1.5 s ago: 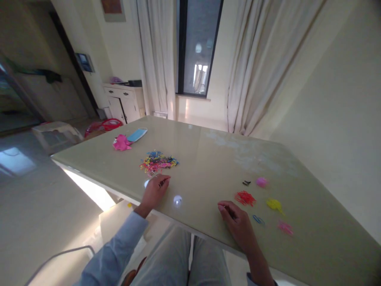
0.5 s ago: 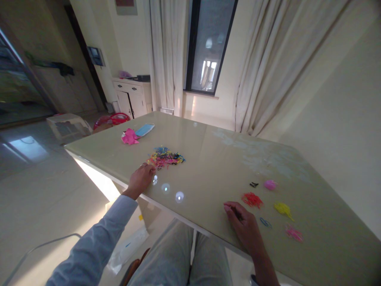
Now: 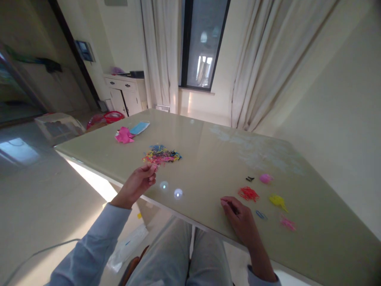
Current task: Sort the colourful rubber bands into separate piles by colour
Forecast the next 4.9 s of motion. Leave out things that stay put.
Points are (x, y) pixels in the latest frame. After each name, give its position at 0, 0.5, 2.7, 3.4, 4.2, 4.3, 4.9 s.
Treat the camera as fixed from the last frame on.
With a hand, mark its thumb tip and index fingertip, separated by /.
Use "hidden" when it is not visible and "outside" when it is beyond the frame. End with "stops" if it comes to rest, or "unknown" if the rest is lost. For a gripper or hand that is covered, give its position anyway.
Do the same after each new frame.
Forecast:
pink rubber band: (155, 166) (190, 176) hidden hidden hidden hidden hidden
left hand: (157, 169)/(155, 170) (190, 177)/(188, 180) (280, 212)/(281, 216) (265, 192)/(267, 194) (198, 191)/(200, 192) (199, 193)/(201, 194) (195, 194)/(198, 192)

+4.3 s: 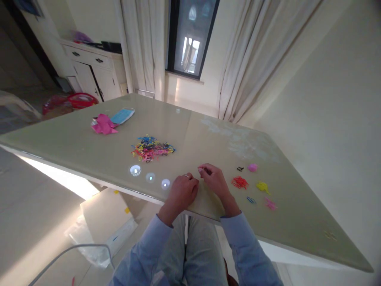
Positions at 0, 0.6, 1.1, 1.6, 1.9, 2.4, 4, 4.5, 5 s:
pink rubber band: hidden hidden hidden (187, 155) (216, 172) (275, 200) hidden hidden hidden
left hand: (197, 185)/(198, 186) (192, 186)/(194, 184) (193, 186)/(195, 185) (194, 183)/(195, 185) (193, 182)/(195, 182) (194, 183)/(193, 182) (190, 177)/(190, 178) (163, 150)/(161, 153) (157, 149)/(158, 152)
right hand: (200, 169)/(197, 171) (160, 153)/(157, 154) (161, 147)/(159, 148) (189, 154)/(187, 154) (220, 173)/(217, 173) (282, 203)/(279, 202) (228, 199)/(223, 196) (231, 199)/(226, 197) (231, 200)/(227, 197)

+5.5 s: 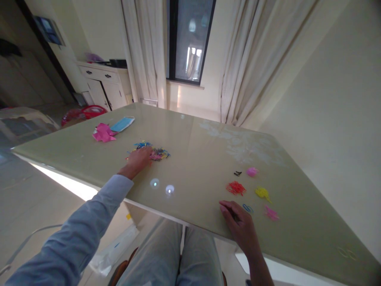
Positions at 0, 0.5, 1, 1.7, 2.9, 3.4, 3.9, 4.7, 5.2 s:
pink rubber band: hidden hidden (191, 169) (240, 180) hidden hidden hidden hidden hidden
left hand: (148, 157)/(151, 153) (160, 152)/(158, 153) (191, 170)/(187, 165) (242, 181)/(234, 175) (251, 186)/(249, 187) (185, 181)/(187, 182) (176, 178)/(178, 179) (174, 176)/(178, 176) (174, 176)/(178, 176)
right hand: (222, 207)/(219, 206) (223, 207)/(219, 205) (222, 207)/(218, 206) (222, 208)/(217, 205) (231, 208)/(225, 206) (228, 208)/(223, 207) (183, 183)/(180, 181) (165, 157)/(163, 156) (166, 155)/(164, 156)

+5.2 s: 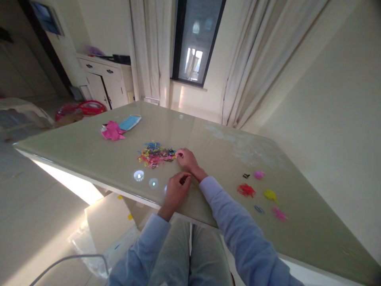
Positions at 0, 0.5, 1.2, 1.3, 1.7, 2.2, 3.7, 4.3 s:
yellow rubber band: (176, 155) (190, 159) (246, 187) (256, 189) (277, 194) hidden hidden hidden
left hand: (189, 177)/(192, 178) (189, 179)/(192, 180) (190, 180)/(189, 179) (190, 180)/(189, 179) (191, 180)/(189, 179) (191, 179)/(189, 178) (168, 159)/(168, 160) (168, 158)/(169, 158)
right hand: (177, 155)/(175, 156) (191, 160)/(191, 161) (249, 188)/(248, 185) (259, 189)/(257, 186) (280, 192)/(276, 193) (278, 195)/(273, 193) (231, 207)/(226, 207) (231, 207)/(226, 207)

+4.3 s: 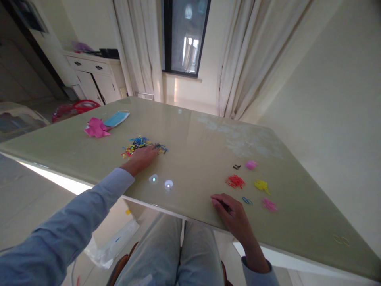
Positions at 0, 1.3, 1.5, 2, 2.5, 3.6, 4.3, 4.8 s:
black rubber band: hidden (191, 168) (204, 167) (242, 165) hidden hidden hidden hidden
left hand: (154, 153)/(156, 153) (188, 165)/(187, 161) (203, 167)/(199, 162) (243, 164)/(241, 163) (238, 160)/(238, 160) (185, 179)/(190, 180) (185, 178)/(188, 183) (186, 178)/(190, 179)
right hand: (215, 200)/(210, 200) (215, 200)/(210, 200) (214, 201)/(209, 200) (213, 202)/(207, 201) (212, 203)/(207, 202) (176, 164)/(173, 160) (167, 151)/(166, 155) (167, 150)/(165, 152)

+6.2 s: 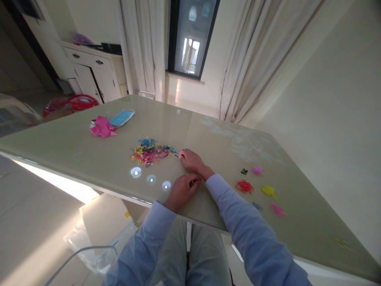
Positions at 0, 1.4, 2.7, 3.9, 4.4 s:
black rubber band: (178, 157) (252, 184) hidden hidden hidden
left hand: (197, 182)/(201, 182) (198, 181)/(199, 181) (197, 181)/(199, 181) (164, 156)/(163, 158) (169, 153)/(168, 156)
right hand: (181, 156)/(179, 159) (258, 186)/(253, 191) (229, 181)/(226, 184) (215, 194)/(221, 209) (215, 195)/(221, 210)

